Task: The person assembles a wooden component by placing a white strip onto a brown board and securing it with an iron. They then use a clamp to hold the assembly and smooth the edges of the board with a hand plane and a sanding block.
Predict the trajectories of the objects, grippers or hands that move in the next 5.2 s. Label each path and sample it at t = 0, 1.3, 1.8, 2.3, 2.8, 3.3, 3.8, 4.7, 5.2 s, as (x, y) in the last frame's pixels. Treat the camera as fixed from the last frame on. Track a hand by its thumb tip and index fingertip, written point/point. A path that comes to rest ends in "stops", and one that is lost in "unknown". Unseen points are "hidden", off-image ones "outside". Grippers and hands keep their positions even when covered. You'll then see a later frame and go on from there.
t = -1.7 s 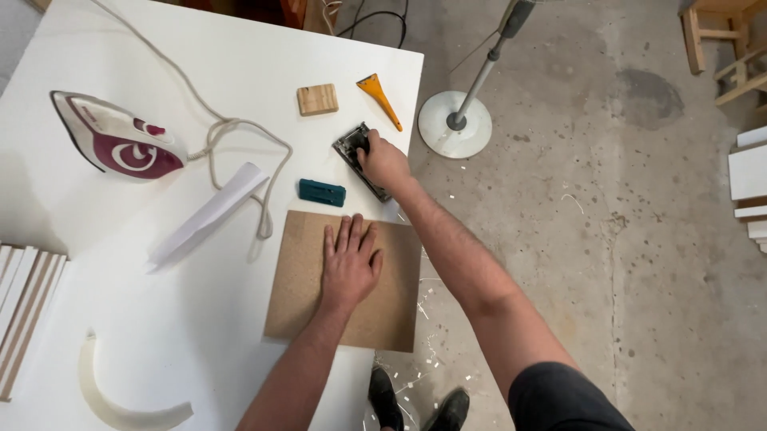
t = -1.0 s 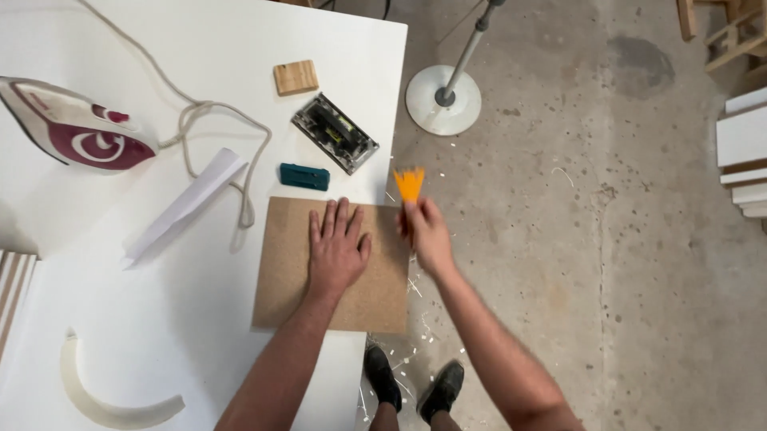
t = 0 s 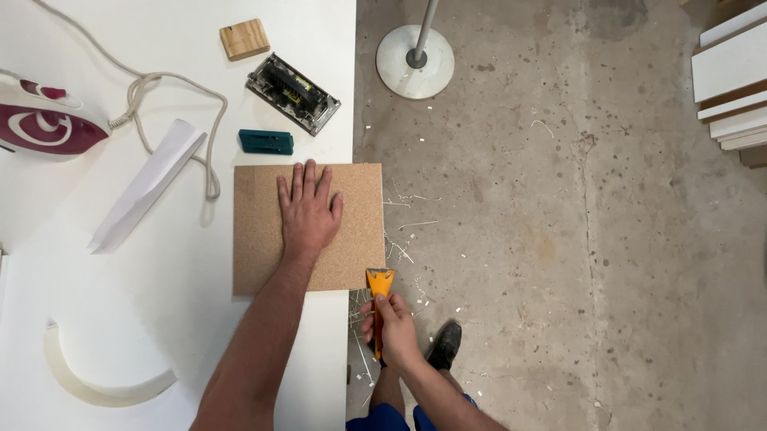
orange scraper: (380, 295) (415, 196) (468, 253) (515, 268) (367, 99) (316, 54) stops
black hand sander: (292, 95) (292, 95) (292, 95) (292, 95) (292, 95) (289, 94) (411, 196) (387, 256) (380, 219)
left hand: (341, 194)/(328, 165) (341, 193)/(331, 168) (470, 222)/(464, 224) (452, 222)/(447, 194) (341, 216)/(312, 177) (341, 219)/(314, 178) (344, 208)/(318, 178) (345, 201)/(323, 169) (336, 196)/(325, 171)
right hand: (380, 295)/(375, 302) (415, 199)/(408, 202) (471, 262)/(458, 256) (502, 274)/(502, 272) (373, 113)/(375, 100) (290, 94)/(290, 65) (425, 176)/(419, 173) (389, 246)/(394, 245) (383, 213)/(392, 217)

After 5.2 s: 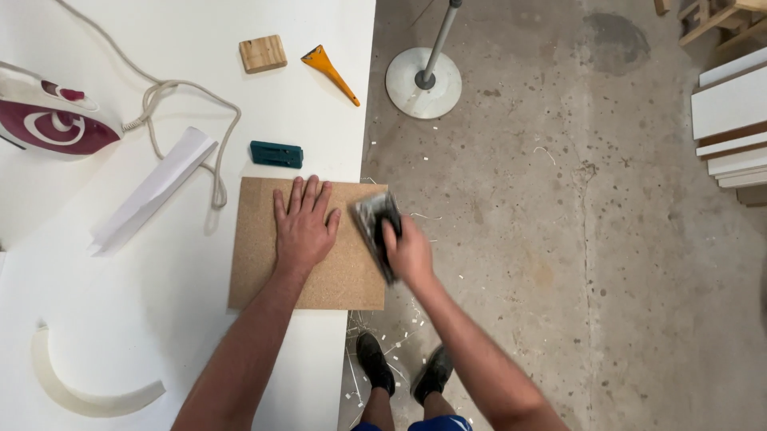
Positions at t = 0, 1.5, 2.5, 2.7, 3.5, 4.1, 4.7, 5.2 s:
black hand sander: (381, 235) (383, 263) (385, 277) (382, 203) (380, 197) (384, 288) (392, 236) (387, 211)
right hand: (385, 229)/(393, 233) (387, 248)/(391, 244) (391, 256)/(393, 255) (388, 193)/(394, 202) (377, 190)/(388, 201) (386, 265)/(389, 271) (400, 222)/(400, 234) (391, 200)/(398, 207)

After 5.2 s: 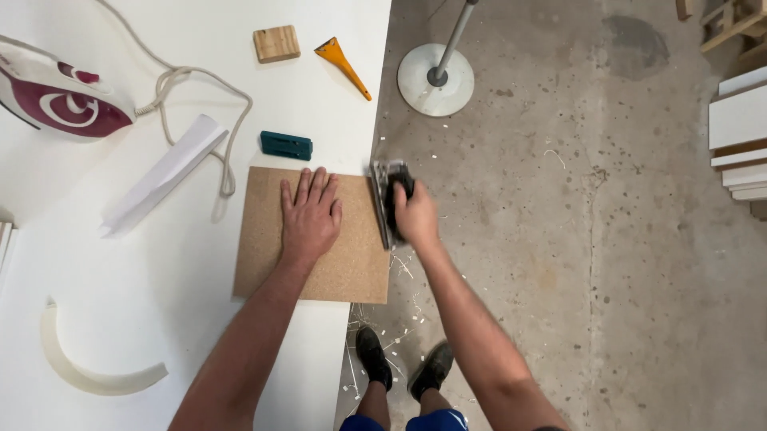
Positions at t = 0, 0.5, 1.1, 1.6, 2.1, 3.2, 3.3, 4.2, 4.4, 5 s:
brown particle board: (314, 235) (314, 235) (314, 235) (314, 235) (314, 235) (319, 250) stops
black hand sander: (392, 204) (380, 138) (336, 104) stops
teal edge trimmer: (286, 145) (286, 145) (286, 145) (286, 145) (286, 145) (286, 145) (286, 145) (347, 180) (405, 292) (396, 316)
left hand: (338, 198)/(335, 173) (338, 199)/(336, 175) (321, 194)/(321, 169) (323, 195)/(322, 170) (328, 202)/(326, 180) (336, 194)/(319, 184) (338, 200)/(323, 186) (359, 218)/(335, 186) stops
right hand: (396, 193)/(403, 200) (375, 130)/(389, 131) (332, 217)/(323, 187) (361, 261)/(356, 208) (396, 242)/(387, 224) (370, 267)/(370, 259) (366, 265)/(367, 257) (341, 187)/(348, 163) (401, 289)/(404, 269) (399, 312)/(400, 296)

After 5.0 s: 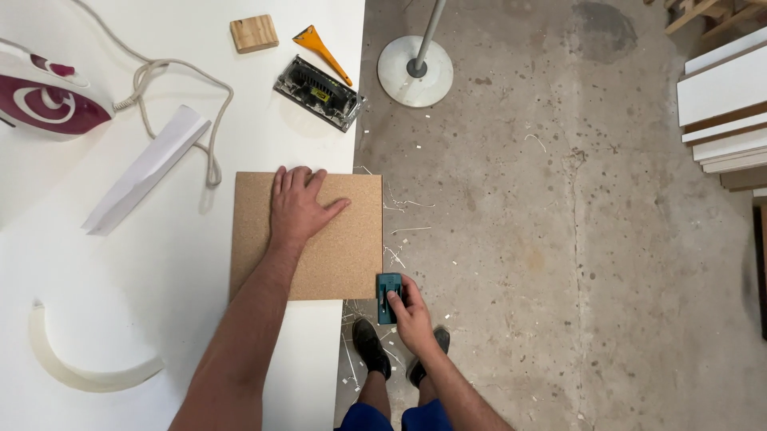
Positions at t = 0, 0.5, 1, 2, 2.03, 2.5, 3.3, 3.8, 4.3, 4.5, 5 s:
teal edge trimmer: (389, 298) (388, 253) (417, 125) (445, 236) (445, 242) (391, 306) (389, 182) (422, 131) (423, 174) (424, 188) (398, 148)
right hand: (392, 294)/(392, 279) (388, 247)/(391, 233) (416, 123)/(426, 115) (427, 236)/(445, 237) (427, 239)/(445, 241) (396, 296)/(395, 281) (386, 170)/(392, 161) (423, 123)/(432, 111) (424, 174)/(429, 149) (437, 163)/(430, 167) (402, 149)/(414, 137)

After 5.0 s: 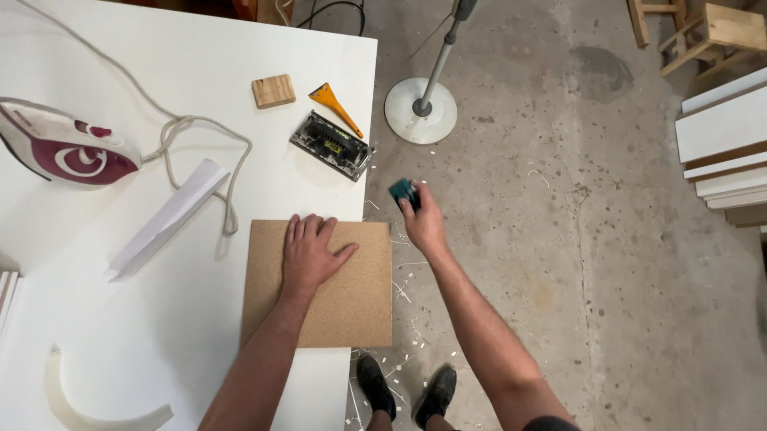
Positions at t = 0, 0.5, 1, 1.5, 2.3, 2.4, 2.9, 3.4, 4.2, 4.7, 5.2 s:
black hand sander: (332, 146) (332, 146) (332, 146) (332, 146) (379, 181) (407, 249) (393, 296) (393, 292) (389, 330) (393, 278) (396, 219)
teal edge trimmer: (405, 196) (330, 190) (274, 191) stops
right hand: (409, 198)/(420, 186) (331, 192)/(333, 175) (362, 160)/(374, 165) (367, 162)/(366, 166) (382, 175)/(389, 162) (414, 232)/(415, 221) (398, 282)/(400, 276) (396, 278)/(401, 280) (390, 315)/(398, 314) (393, 268)/(400, 266) (399, 203)/(403, 203)

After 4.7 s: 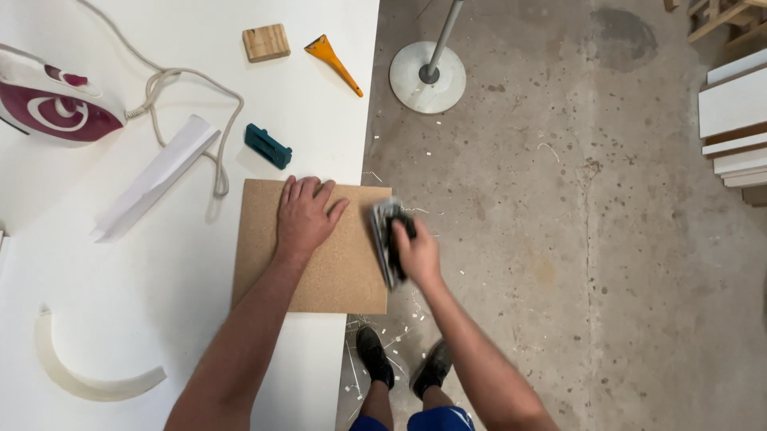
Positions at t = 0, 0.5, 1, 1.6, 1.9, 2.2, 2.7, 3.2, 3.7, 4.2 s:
orange scraper: (332, 60) (332, 60) (332, 60) (383, 164) (380, 338) (374, 343) (379, 299) (383, 252) (419, 170) (346, 73)
black hand sander: (392, 242) (397, 180) (309, 121) stops
right hand: (393, 231)/(401, 230) (401, 163)/(406, 164) (302, 103)/(310, 101) (384, 176)/(376, 182) (378, 343)/(378, 350) (373, 348)/(370, 352) (378, 299)/(374, 305) (382, 252)/(379, 258) (411, 171)/(409, 172) (341, 80)/(353, 74)

